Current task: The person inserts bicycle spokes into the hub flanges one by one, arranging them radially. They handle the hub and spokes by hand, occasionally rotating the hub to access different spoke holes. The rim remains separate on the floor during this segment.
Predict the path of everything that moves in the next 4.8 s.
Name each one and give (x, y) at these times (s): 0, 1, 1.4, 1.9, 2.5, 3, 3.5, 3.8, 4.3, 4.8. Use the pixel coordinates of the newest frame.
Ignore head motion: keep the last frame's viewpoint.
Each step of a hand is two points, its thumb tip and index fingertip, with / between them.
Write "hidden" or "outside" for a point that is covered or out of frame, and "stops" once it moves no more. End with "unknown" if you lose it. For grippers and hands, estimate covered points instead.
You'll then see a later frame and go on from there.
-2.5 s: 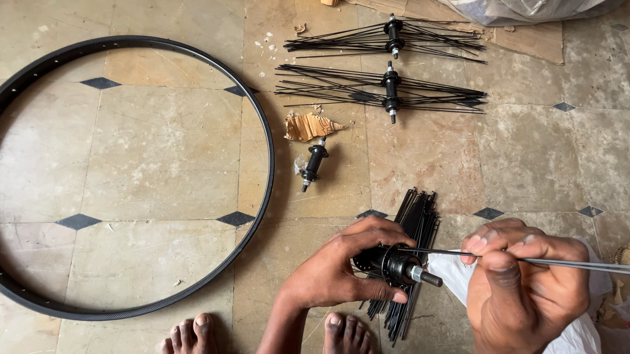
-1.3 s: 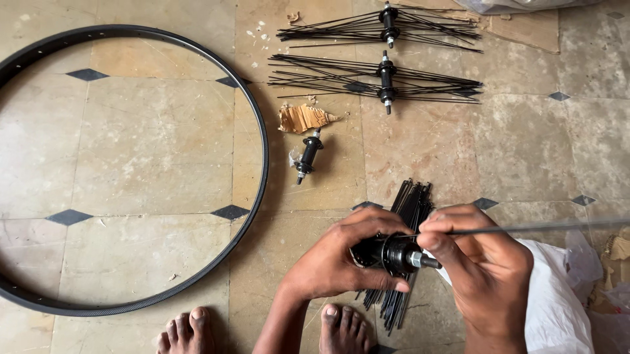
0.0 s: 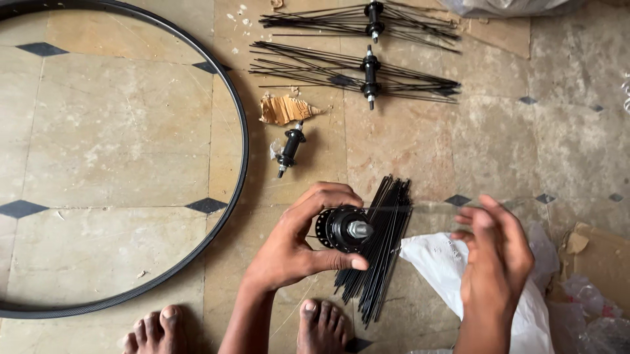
black rear bicycle hub: (344, 228) (344, 218) (356, 216) (363, 225) (372, 236) stops
small bunch of black spokes: (433, 208) (468, 236) (483, 248) (488, 267) (495, 263) (491, 263) (478, 263) (471, 258) (453, 167) (472, 231)
left hand: (363, 272)/(361, 209) (367, 254)/(353, 197) (376, 252)/(364, 196) (383, 260)/(370, 201) (390, 270)/(380, 209) stops
right hand: (486, 210)/(489, 192) (486, 225)/(480, 223) (533, 273)/(527, 264) (526, 276)/(523, 266) (500, 261)/(501, 251) (486, 258)/(491, 247) (432, 261)/(440, 249) (419, 262)/(431, 241) (425, 246)/(478, 193) (412, 233)/(425, 222)

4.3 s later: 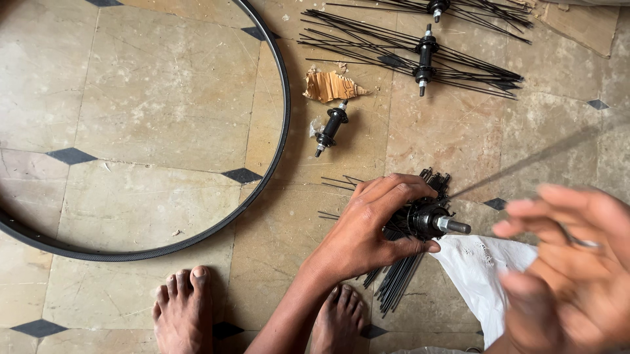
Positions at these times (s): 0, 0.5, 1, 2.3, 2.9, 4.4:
black rear bicycle hub: (423, 219) (425, 221) (431, 228) (369, 197) (379, 202) (389, 219)
small bunch of black spokes: (541, 157) (547, 229) hidden hidden hidden hidden
small bunch of black spokes: hidden hidden hidden (474, 222) (534, 251) (559, 210)
left hand: (435, 257)/(433, 194) (435, 256)/(436, 195) (442, 268)/(442, 203) (379, 245)/(386, 167) (391, 249)/(398, 176) (395, 265)/(411, 199)
right hand: (492, 237)/(565, 188) (474, 222)/(491, 212) (469, 220)/(476, 204) (477, 224)/(469, 220) (601, 257)/(605, 251) (493, 207)/(500, 195)

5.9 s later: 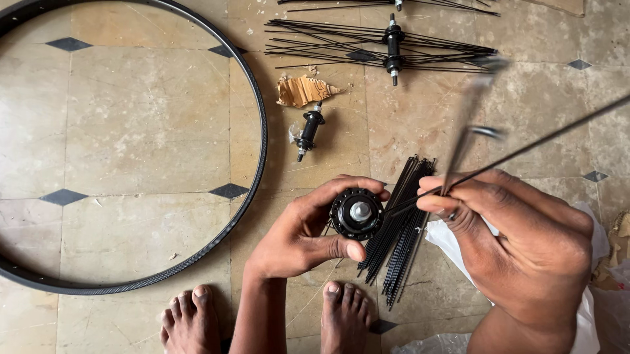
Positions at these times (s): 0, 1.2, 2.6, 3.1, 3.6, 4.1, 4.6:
black rear bicycle hub: (357, 213) (353, 204) (308, 174) (300, 170) (286, 166) (254, 157) (263, 157)
small bunch of black spokes: (482, 169) (414, 199) (360, 259) (440, 230) (368, 248) (317, 261) (365, 281)
black hooked spoke: hidden (397, 138) (332, 103) (310, 85) (289, 92) (237, 92) (255, 100)
left hand: (362, 258)/(374, 189) (362, 246)/(368, 179) (334, 209)/(310, 142) (324, 204)/(300, 137) (315, 195)/(286, 130) (294, 183)/(243, 130) (298, 189)/(251, 133)
right hand: (428, 194)/(430, 179) (425, 194)/(421, 184) (351, 257)/(354, 253) (405, 230)/(394, 219) (414, 241)/(404, 227) (314, 267)/(305, 246) (372, 286)/(373, 279)

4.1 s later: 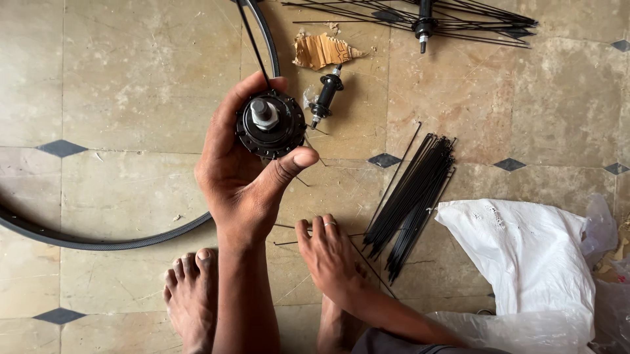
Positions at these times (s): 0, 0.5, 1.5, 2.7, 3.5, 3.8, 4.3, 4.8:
black rear bicycle hub: (269, 124) (279, 125) (323, 131) (316, 94) (313, 115) (343, 133) (361, 144) (354, 144)
small bunch of black spokes: (320, 236) (368, 260) (495, 251) (383, 43) (503, 127) (514, 166) (539, 176) (546, 177)
black hooked spoke: (254, 44) (274, 56) (340, 3) hidden (233, 6) (266, 44) (318, 70) (316, 44)
left hand: (312, 157)/(258, 92) (316, 163)/(267, 96) (347, 170)/(322, 84) (347, 123)/(277, 34) (347, 161)/(284, 62) (379, 189)/(334, 89) (393, 198)/(364, 92) (387, 209)/(349, 65)
right hand: (317, 242)/(308, 220) (375, 266)/(376, 259) (482, 256)/(472, 220) (400, 73)/(399, 97) (509, 126)/(493, 125) (628, 173)/(594, 166) outside/(620, 177) outside/(608, 166)

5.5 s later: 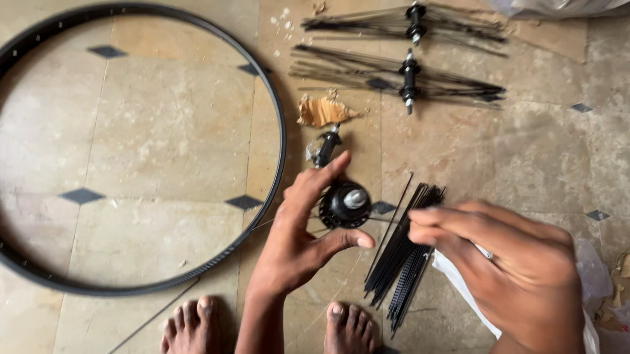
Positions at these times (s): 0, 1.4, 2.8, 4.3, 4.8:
black rear bicycle hub: (345, 205) (343, 207) (420, 183) (383, 168) (383, 182)
left hand: (372, 249)/(344, 157) (376, 244)/(355, 179) (270, 282)/(273, 281) (378, 207)/(404, 152) (371, 210)/(426, 166)
right hand: (425, 230)/(423, 209) (373, 240)/(395, 176) (457, 185)/(466, 167) (427, 253)/(432, 248) (437, 254)/(437, 247)

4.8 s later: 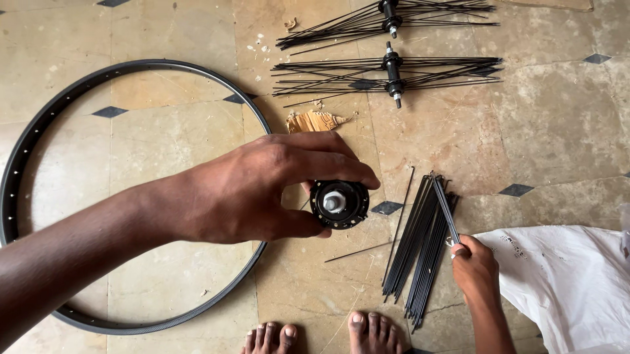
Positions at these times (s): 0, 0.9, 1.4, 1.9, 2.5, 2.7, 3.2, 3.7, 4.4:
black rear bicycle hub: (339, 202) (379, 131) (399, 112) (412, 99) (353, 153) (347, 148) (349, 151) (348, 146) (383, 140)
handful of black spokes: (450, 224) (489, 213) (502, 207) (516, 201) (566, 113) (451, 134) (556, 110) (557, 109) (562, 128)
left hand: (333, 230)/(377, 179) (358, 300)/(362, 306) unknown
right hand: (456, 245)/(457, 237) (479, 225)/(475, 222) unknown

